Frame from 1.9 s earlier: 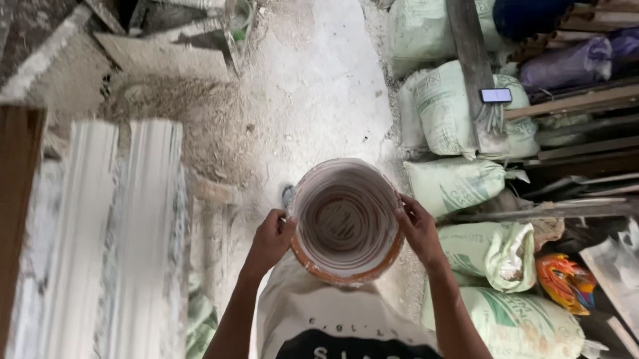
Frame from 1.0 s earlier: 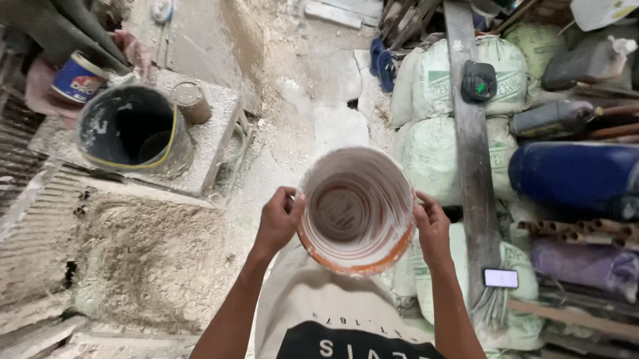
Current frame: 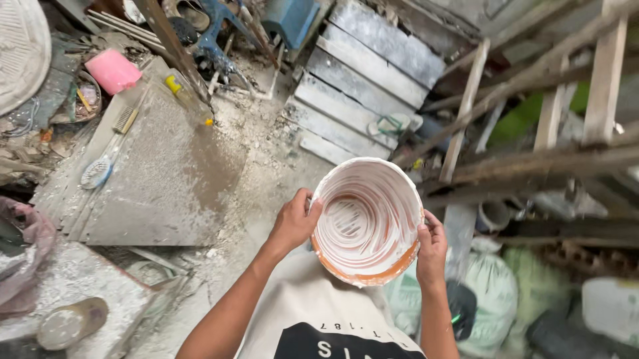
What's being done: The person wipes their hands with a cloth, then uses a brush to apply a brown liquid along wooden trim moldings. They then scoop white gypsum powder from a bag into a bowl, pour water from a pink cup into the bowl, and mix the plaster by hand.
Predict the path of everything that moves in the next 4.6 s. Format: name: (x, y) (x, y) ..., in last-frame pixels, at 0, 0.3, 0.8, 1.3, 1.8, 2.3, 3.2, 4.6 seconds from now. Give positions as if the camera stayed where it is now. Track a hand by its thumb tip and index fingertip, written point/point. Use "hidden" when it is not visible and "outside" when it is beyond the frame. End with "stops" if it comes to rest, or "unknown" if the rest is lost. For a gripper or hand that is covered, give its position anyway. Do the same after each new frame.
plaster-coated orange bucket: (366, 221) (381, 131) outside outside (323, 12) (323, 50) (282, 149) (252, 191)
left hand: (321, 202)/(314, 199) (333, 135)/(325, 137) outside outside (342, 61)/(343, 71) (349, 99)/(353, 109) (309, 159)/(309, 168) (161, 135)/(156, 134)
right hand: (422, 224)/(422, 211) (432, 129)/(430, 118) (420, 3)/outside outside outside (275, 17)/(267, 36) (266, 124)/(253, 129) (242, 79)/(228, 78)

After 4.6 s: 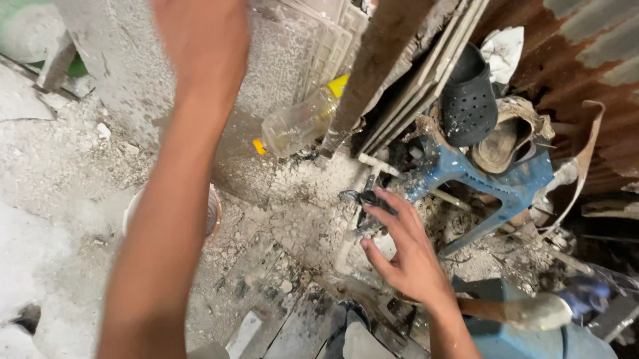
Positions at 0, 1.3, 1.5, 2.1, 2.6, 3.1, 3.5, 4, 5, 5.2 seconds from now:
black metal faucet handle: (367, 197) (354, 184) (353, 183) (354, 182) stops
left hand: (202, 33)/(205, 21) (313, 219)/(305, 226) (316, 218)/(308, 228) (314, 219)/(308, 229) (317, 221)/(315, 231) (320, 223)/(316, 236) (318, 223)/(315, 238) stops
right hand: (365, 240)/(366, 208) (351, 186)/(347, 174) (352, 184)/(349, 174) (355, 183)/(353, 174) (370, 183)/(359, 169) (370, 193)/(352, 178) stops

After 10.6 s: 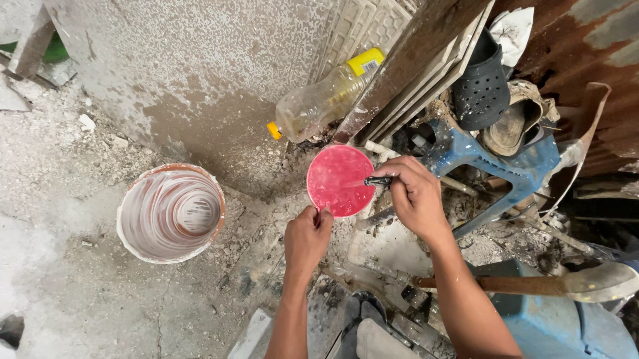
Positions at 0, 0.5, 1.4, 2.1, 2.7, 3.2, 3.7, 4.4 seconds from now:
pink plastic dipper cup: (340, 181) (329, 181) (141, 253) (96, 273) (112, 227) (269, 192) (347, 182) (339, 176)
black metal faucet handle: (379, 181) (376, 175) (376, 175) (376, 175) (376, 175) (376, 175) (378, 161) (382, 163)
left hand: (326, 210)/(322, 223) (313, 213)/(308, 227) (164, 277)/(163, 290) (136, 285)/(134, 295) (160, 258)/(148, 259) (263, 225)/(256, 228) (344, 219)/(333, 218) (337, 212)/(330, 215)
right hand: (400, 180)/(379, 175) (411, 191)/(399, 197) (217, 229)/(209, 224) (210, 231)/(204, 226) (254, 227)/(242, 218) (400, 207)/(391, 185) (368, 160)/(369, 149) (395, 157)/(384, 143)

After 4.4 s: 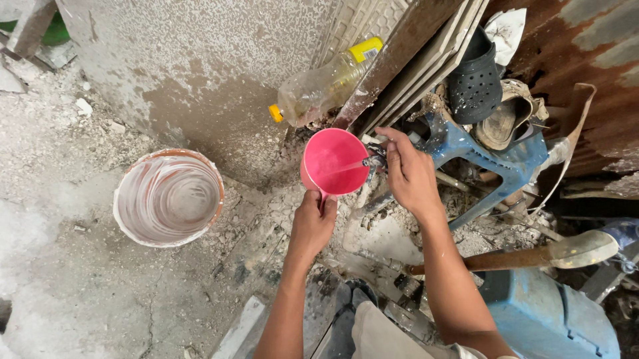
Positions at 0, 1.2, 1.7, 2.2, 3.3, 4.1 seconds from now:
right hand: (390, 143)/(379, 129) (397, 153)/(383, 144) (400, 154)/(383, 141) (401, 155)/(383, 143) (401, 154)/(381, 145) (403, 165)/(391, 173)

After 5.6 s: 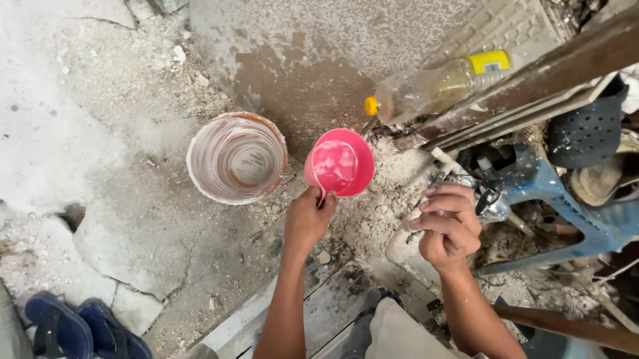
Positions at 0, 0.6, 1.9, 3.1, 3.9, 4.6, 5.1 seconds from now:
pink plastic dipper cup: (339, 164) (338, 174) (346, 164) (349, 169) (218, 153) (378, 60) outside
left hand: (333, 194)/(324, 204) (344, 207)/(333, 206) (348, 206)/(337, 201) (348, 204)/(338, 207) (237, 194)/(229, 184) unknown
right hand: (433, 202)/(417, 219) (430, 222)/(414, 231) (364, 223)/(356, 221) (370, 219)/(362, 216) (332, 203)/(324, 202) (385, 219)/(378, 205) (342, 184)/(334, 181)

